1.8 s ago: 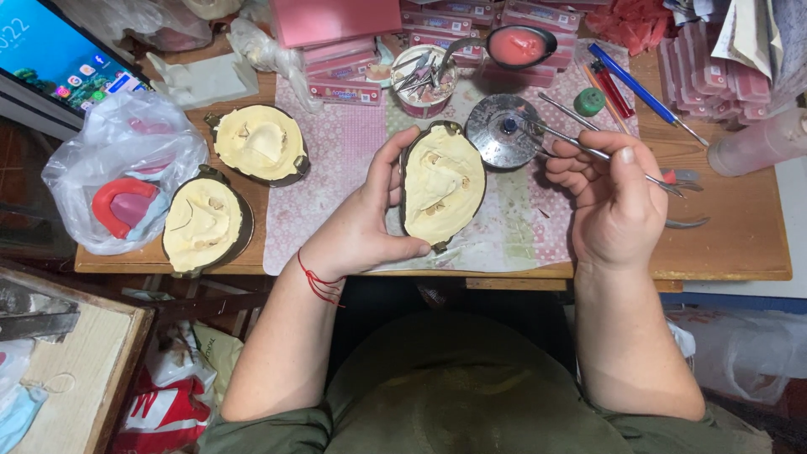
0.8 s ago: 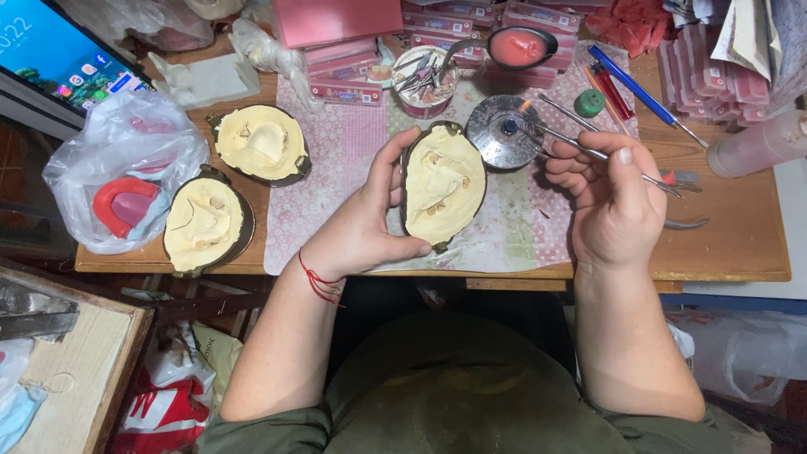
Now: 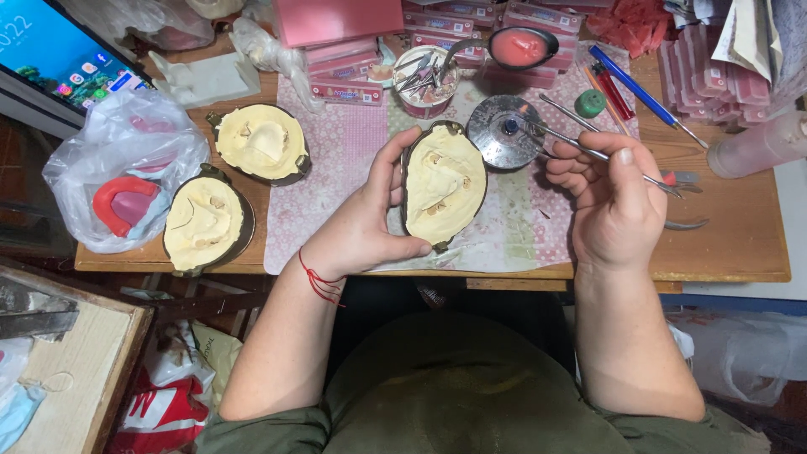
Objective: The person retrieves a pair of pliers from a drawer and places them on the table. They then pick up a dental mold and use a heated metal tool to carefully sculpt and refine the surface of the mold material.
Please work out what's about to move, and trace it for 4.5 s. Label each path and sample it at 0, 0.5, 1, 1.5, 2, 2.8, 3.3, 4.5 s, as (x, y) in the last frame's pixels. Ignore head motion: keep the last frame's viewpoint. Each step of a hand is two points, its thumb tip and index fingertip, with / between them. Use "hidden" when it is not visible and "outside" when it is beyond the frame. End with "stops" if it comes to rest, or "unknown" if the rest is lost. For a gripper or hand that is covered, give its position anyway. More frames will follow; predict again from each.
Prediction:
double-ended metal sculpting tool: (600, 154) (606, 160) (521, 247) (518, 250) (490, 250) (485, 226) (490, 189) (532, 242)
right hand: (618, 151)/(589, 142) (643, 157)/(596, 146) (537, 253)/(516, 242) (532, 250)/(514, 247) (481, 239)/(477, 242) (454, 220)/(449, 224) (472, 191)/(469, 194) (527, 237)/(507, 226)

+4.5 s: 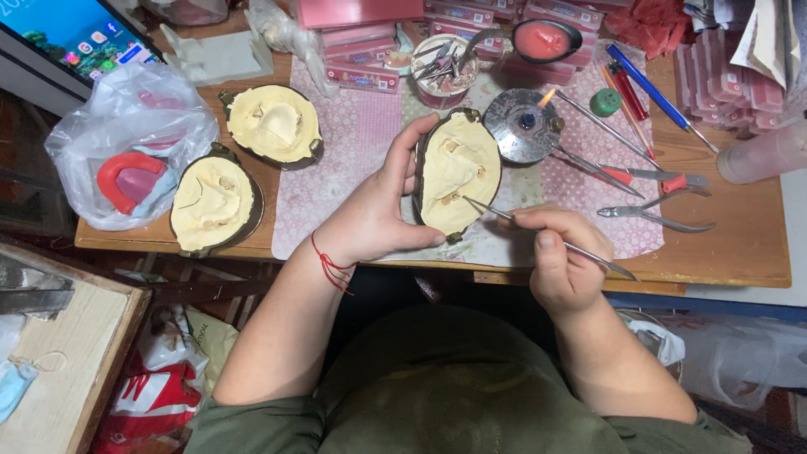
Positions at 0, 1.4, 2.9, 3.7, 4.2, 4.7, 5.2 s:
double-ended metal sculpting tool: (549, 237) (543, 197) (586, 222) (629, 139) stops
right hand: (545, 232)/(524, 220) (527, 188)/(510, 192) (589, 215)/(563, 223) (653, 129)/(624, 128) stops

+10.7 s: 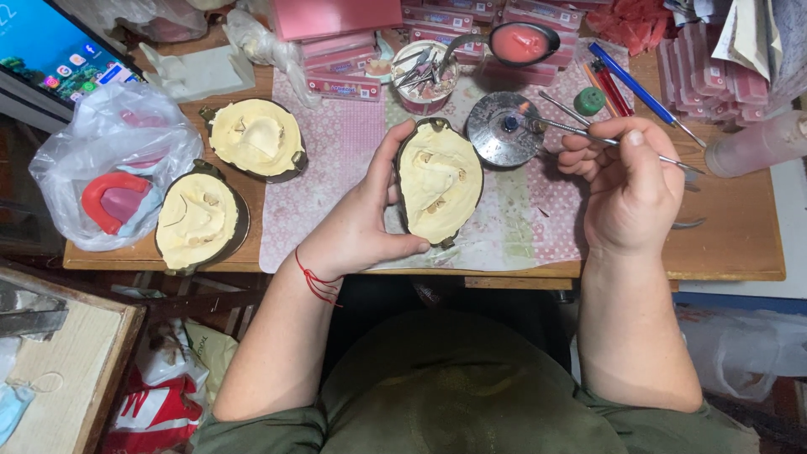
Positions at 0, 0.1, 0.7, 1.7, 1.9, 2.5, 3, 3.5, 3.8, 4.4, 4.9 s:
double-ended metal sculpting tool: (612, 141) (612, 141) (594, 204) (497, 270) (487, 273) (494, 253) (493, 260) (502, 227) (508, 229) (512, 249) (526, 238)
right hand: (630, 131)/(600, 132) (629, 131)/(598, 132) (622, 196)/(579, 183) (501, 276)/(488, 265) (481, 278)/(476, 269) (473, 245)/(467, 239) (485, 260)/(458, 240) (489, 219)/(466, 212) (489, 217)/(476, 214) (505, 253)/(472, 232) (528, 244)/(497, 230)

